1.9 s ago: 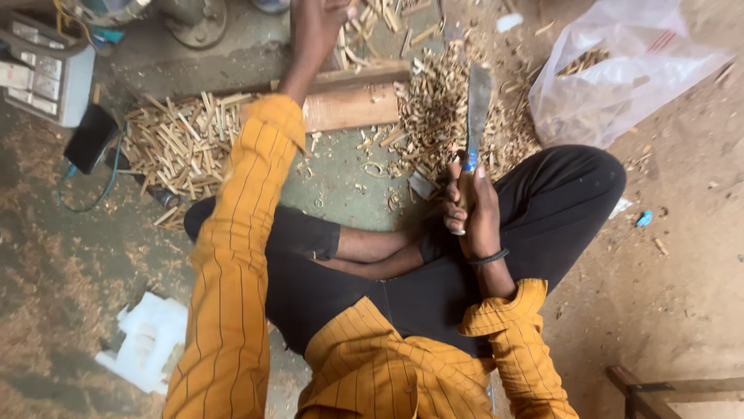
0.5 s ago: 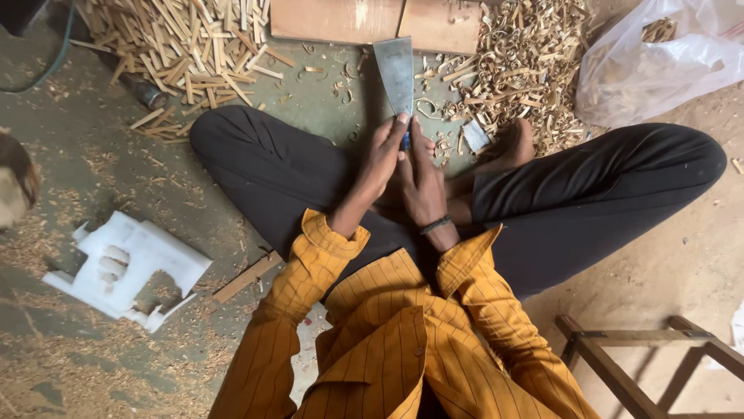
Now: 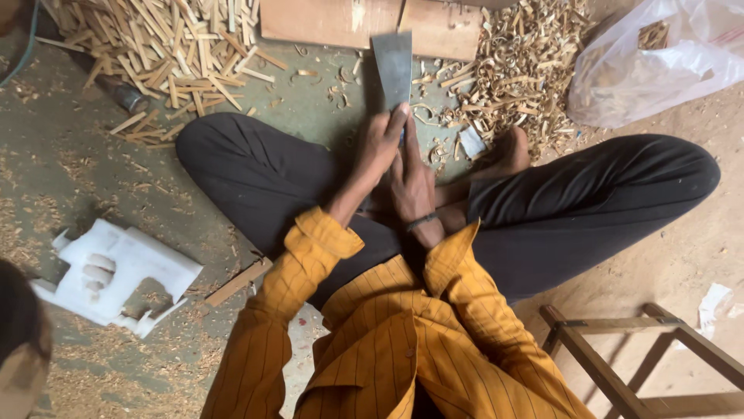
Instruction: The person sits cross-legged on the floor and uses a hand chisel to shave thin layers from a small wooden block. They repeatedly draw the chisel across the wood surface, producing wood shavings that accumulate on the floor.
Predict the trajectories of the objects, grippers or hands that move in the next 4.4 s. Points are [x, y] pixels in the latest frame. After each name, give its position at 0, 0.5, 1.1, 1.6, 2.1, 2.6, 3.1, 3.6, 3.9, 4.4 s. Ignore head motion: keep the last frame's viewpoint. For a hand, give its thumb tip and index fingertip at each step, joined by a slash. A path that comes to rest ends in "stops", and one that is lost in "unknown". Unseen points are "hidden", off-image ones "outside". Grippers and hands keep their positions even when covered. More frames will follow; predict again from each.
wide-bladed chisel with blue-banded handle: [399, 106] [415, 101] [402, 114] [402, 111] [404, 63] [467, 116] [450, 120] [405, 114] [405, 114] [405, 60]
left hand: [405, 103]/[406, 124] [411, 104]/[423, 116] [401, 116]/[413, 129] [404, 115]/[412, 126] [408, 63]/[408, 87] [403, 36]/[395, 32] [397, 7]/[386, 14] [408, 120]/[416, 130] [411, 117]/[413, 131] [405, 49]/[409, 77]
right hand: [395, 149]/[415, 112] [399, 151]/[426, 116] [396, 162]/[413, 129] [396, 161]/[413, 127] [387, 124]/[414, 87] [456, 154]/[462, 127] [439, 156]/[448, 127] [406, 161]/[418, 127] [404, 161]/[419, 126] [407, 109]/[413, 77]

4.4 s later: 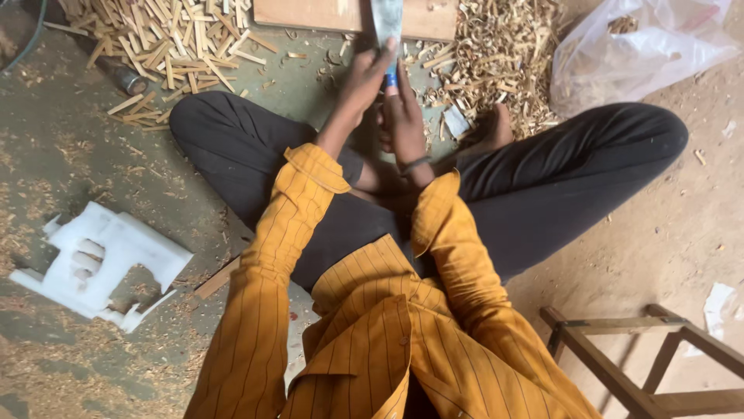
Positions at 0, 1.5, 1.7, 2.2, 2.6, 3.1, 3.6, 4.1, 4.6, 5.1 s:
wide-bladed chisel with blue-banded handle: [389, 49] [452, 103] [453, 104] [455, 105] [452, 103] [449, 97] [403, 102] [393, 105] [389, 94] [437, 84]
right hand: [393, 93]/[398, 66] [440, 133]/[437, 115] [445, 136]/[442, 115] [446, 134]/[441, 115] [443, 135]/[438, 117] [434, 133]/[440, 111] [405, 138]/[420, 102] [396, 144]/[402, 106] [386, 132]/[403, 95] [429, 120]/[440, 94]

